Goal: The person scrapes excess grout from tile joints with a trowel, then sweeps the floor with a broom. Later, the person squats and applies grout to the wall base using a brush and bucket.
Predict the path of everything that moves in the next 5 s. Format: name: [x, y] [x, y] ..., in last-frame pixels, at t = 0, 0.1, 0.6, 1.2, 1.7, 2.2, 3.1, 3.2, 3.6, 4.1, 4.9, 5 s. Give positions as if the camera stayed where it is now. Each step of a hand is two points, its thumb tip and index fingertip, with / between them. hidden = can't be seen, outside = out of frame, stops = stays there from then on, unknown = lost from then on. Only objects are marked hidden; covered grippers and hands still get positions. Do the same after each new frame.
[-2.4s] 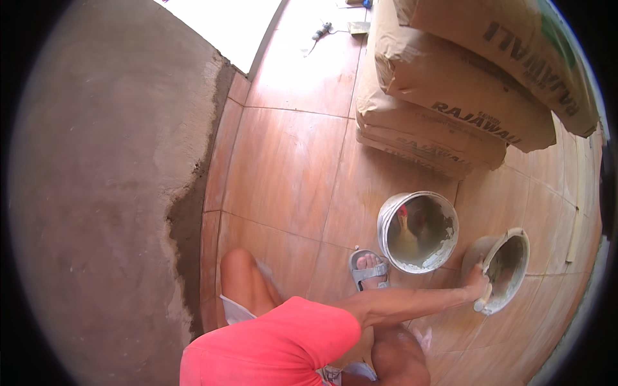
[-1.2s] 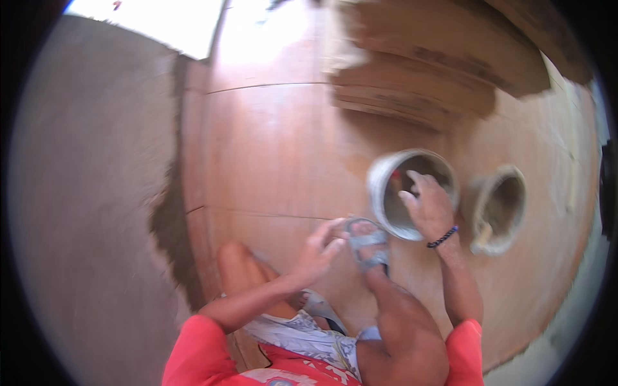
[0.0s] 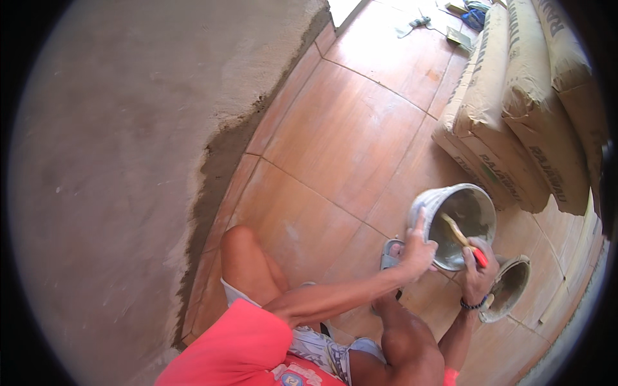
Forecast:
white bucket of cement water: [454, 227] [443, 222] [373, 201] [352, 189] stops
wooden paintbrush with red tip: [461, 236] [451, 230] [405, 203] [376, 206] [335, 83] [238, 135] [287, 52] [255, 117] [290, 60] [281, 77] [354, 183] [354, 195]
left hand: [433, 246]/[419, 211] [418, 243]/[404, 207] [351, 231]/[336, 198] [332, 218]/[325, 193] [192, 215]/[167, 196] [78, 222]/[49, 223] [80, 209]/[49, 215] [80, 210]/[49, 216] unknown
right hand: [468, 251]/[471, 244] [458, 241]/[460, 235] [438, 209]/[433, 206] [403, 230]/[395, 210] [355, 117]/[345, 101] [278, 137]/[261, 113] [302, 74]/[298, 69] [288, 122]/[279, 114] [308, 81]/[306, 79] [301, 99]/[301, 96] [386, 196]/[390, 198] [387, 200]/[390, 202]

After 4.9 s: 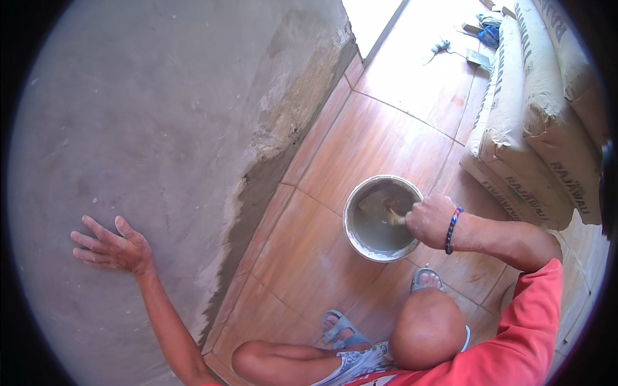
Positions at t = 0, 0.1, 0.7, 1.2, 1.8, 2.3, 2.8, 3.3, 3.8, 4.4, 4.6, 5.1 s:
wooden paintbrush with red tip: [388, 213] [388, 225] [395, 229] [369, 158] [307, 77] [316, 84] [316, 85] [315, 27] [344, 43] [388, 211] [373, 226] [406, 221]
right hand: [418, 225]/[422, 227] [419, 228]/[422, 231] [425, 236]/[420, 227] [401, 186]/[389, 176] [333, 101]/[327, 75] [334, 102]/[332, 87] [331, 104]/[329, 91] [328, 57]/[326, 40] [344, 69]/[346, 58] [411, 205]/[413, 204] [385, 228]/[395, 226] [436, 227]/[436, 223]

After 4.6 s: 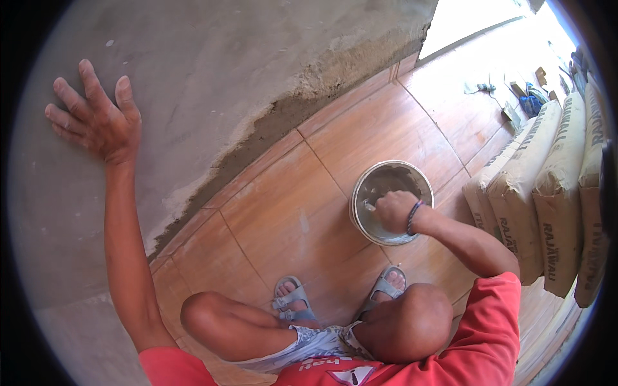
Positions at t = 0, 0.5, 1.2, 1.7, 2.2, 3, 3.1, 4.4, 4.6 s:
white bucket of cement water: [390, 201] [390, 201] [390, 201] [390, 201] [390, 201] [390, 201] [390, 201] [319, 229] [278, 247]
wooden paintbrush with red tip: [373, 207] [404, 215] [276, 88] [226, 184] [363, 65] [370, 164] [386, 175] [319, 231] [288, 246]
left hand: [130, 76]/[94, 57] [117, 80]/[85, 65] [121, 136]/[82, 110] [257, 286]/[261, 255] [272, 290]/[279, 262] [297, 286]/[303, 252] [304, 285]/[309, 249] [286, 251]/[292, 235] [255, 269]/[260, 256]
right hand: [385, 213]/[392, 215] [431, 231]/[429, 228] [313, 100]/[311, 91] [271, 192]/[265, 184] [375, 97]/[373, 92] [397, 186]/[394, 182] [416, 197]/[413, 193] [350, 242]/[349, 234] [318, 248]/[314, 239]

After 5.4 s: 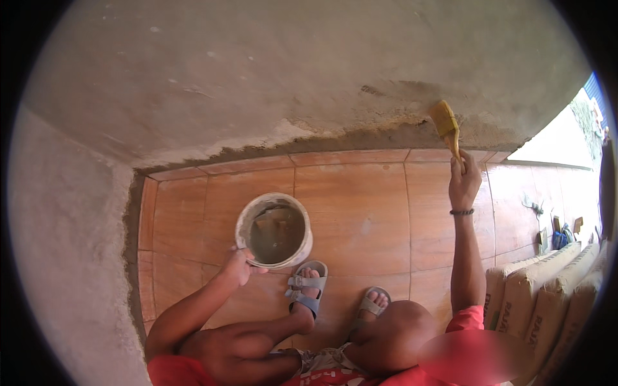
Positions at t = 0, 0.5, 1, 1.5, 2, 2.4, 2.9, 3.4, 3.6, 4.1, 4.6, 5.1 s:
white bucket of cement water: [274, 231] [252, 229] [249, 233] [246, 231] [251, 233] [244, 233] [248, 227] [248, 231] [241, 227] [248, 231] stops
wooden paintbrush with red tip: [448, 129] [449, 128] [390, 136] [490, 138] [265, 215] [221, 215] [242, 231] [246, 241] [239, 233] [223, 168] [394, 139] [258, 145]
left hand: [252, 255]/[256, 246] [225, 251]/[229, 242] [223, 247]/[226, 245] [218, 243]/[223, 250] [228, 246]/[235, 249] [230, 251]/[236, 252] [229, 236]/[230, 225] [229, 239]/[234, 232] [224, 236]/[229, 228] [218, 237]/[227, 230] [211, 246]/[216, 240] [223, 235]/[224, 220]
right hand: [450, 160]/[454, 152] [465, 152]/[466, 145] [392, 174]/[396, 160] [480, 162]/[485, 154] [284, 219]/[284, 211] [238, 220]/[245, 218] [240, 252]/[245, 250] [258, 253]/[262, 250] [251, 247]/[254, 237] [232, 196]/[237, 191] [388, 168]/[398, 161] [273, 166]/[275, 159]

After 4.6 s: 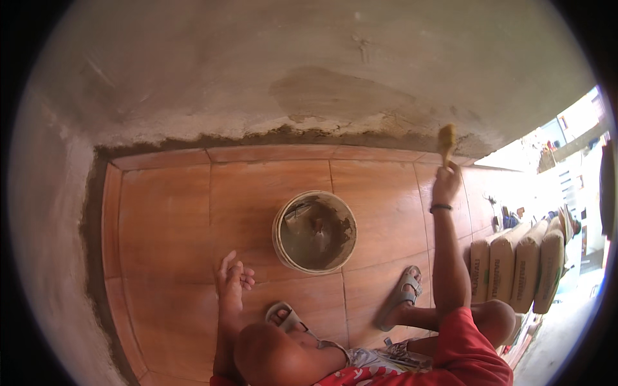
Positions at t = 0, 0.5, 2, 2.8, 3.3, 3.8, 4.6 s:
white bucket of cement water: [314, 233] [314, 233] [246, 245] [250, 253] stops
wooden paintbrush with red tip: [446, 147] [329, 131] [256, 260] [161, 126] [236, 132] [335, 131] [277, 214]
left hand: [240, 262]/[235, 253] [275, 244]/[259, 224] [231, 279]/[216, 259] [181, 299]/[169, 296] [169, 345]/[157, 352] stops
right hand: [442, 167]/[445, 162] [345, 156]/[347, 149] [281, 263]/[272, 258] [190, 150]/[191, 143] [265, 165]/[259, 148] [343, 154]/[343, 146] [314, 221]/[305, 208]

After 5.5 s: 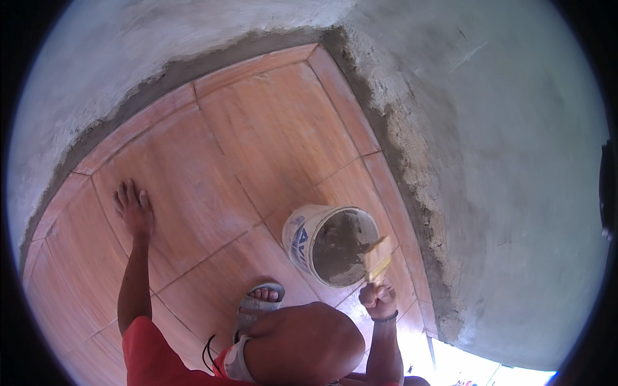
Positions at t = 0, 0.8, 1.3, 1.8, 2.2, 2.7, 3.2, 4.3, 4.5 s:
wooden paintbrush with red tip: [378, 262] [420, 148] [387, 91] [363, 50] [405, 114] [411, 91] [380, 253] [377, 244] [427, 127]
right hand: [384, 291]/[372, 287] [410, 171]/[415, 165] [390, 117]/[397, 110] [371, 75]/[377, 67] [399, 147]/[407, 137] [408, 121]/[415, 114] [411, 272]/[410, 265] [385, 274]/[379, 267] [426, 176]/[422, 167]

